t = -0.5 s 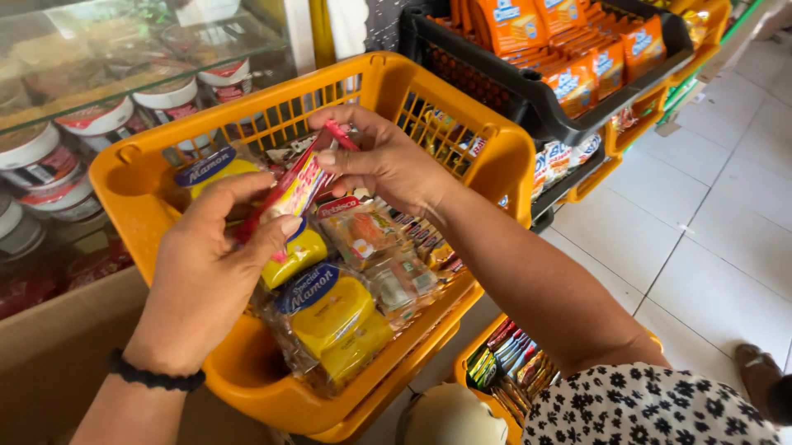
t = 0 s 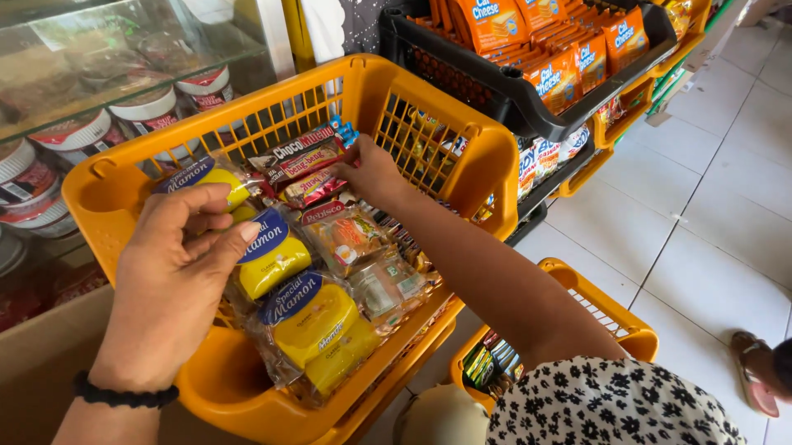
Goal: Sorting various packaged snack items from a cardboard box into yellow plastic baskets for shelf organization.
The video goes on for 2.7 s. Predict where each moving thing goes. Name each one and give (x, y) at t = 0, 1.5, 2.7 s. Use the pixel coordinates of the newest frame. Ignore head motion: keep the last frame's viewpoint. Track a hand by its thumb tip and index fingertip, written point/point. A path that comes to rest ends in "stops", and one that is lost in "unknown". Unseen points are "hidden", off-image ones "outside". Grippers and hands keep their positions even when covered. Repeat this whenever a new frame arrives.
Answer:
red and yellow snack bar packet: (314, 185) (352, 187) hidden
left hand: (251, 234)/(230, 199) outside outside
right hand: (332, 170)/(352, 158) (557, 395)/(562, 387) outside

